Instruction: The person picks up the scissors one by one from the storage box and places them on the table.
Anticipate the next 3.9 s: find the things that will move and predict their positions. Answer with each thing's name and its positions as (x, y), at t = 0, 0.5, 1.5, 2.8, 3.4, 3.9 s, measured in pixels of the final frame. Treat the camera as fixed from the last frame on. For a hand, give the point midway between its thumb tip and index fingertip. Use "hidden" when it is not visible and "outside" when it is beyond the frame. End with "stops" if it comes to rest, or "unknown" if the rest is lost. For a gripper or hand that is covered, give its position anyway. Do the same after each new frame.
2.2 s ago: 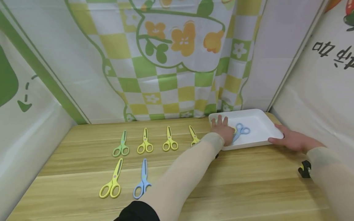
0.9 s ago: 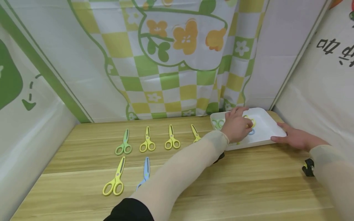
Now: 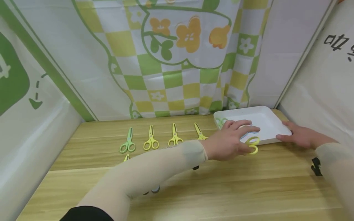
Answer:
yellow scissors: (249, 145) (224, 184) (177, 187) (176, 175) (185, 170) (185, 170)
left hand: (242, 153) (217, 188) (171, 185) (177, 166) (222, 133) (228, 140)

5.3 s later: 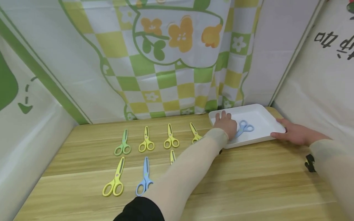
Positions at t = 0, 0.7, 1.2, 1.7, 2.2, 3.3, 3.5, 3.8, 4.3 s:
green scissors: hidden (250, 120) (247, 130) (230, 161) (222, 196) (194, 165) (190, 165) (193, 163) (195, 157)
left hand: (227, 128) (246, 125) (239, 138) (224, 166) (213, 191) (192, 195) (194, 197) (197, 194) (202, 182)

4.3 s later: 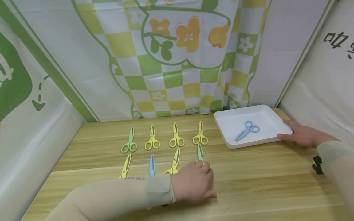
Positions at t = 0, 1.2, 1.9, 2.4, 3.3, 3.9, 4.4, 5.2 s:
yellow scissors: (174, 166) (178, 158) (178, 155) stops
green scissors: (200, 157) (198, 147) stops
blue scissors: (247, 130) (247, 130) (247, 130) (247, 130) (249, 133) (250, 136) (252, 139) (238, 154)
left hand: (207, 180) (189, 184) (224, 159) (243, 141) (249, 135) (250, 138) (242, 141) (224, 162)

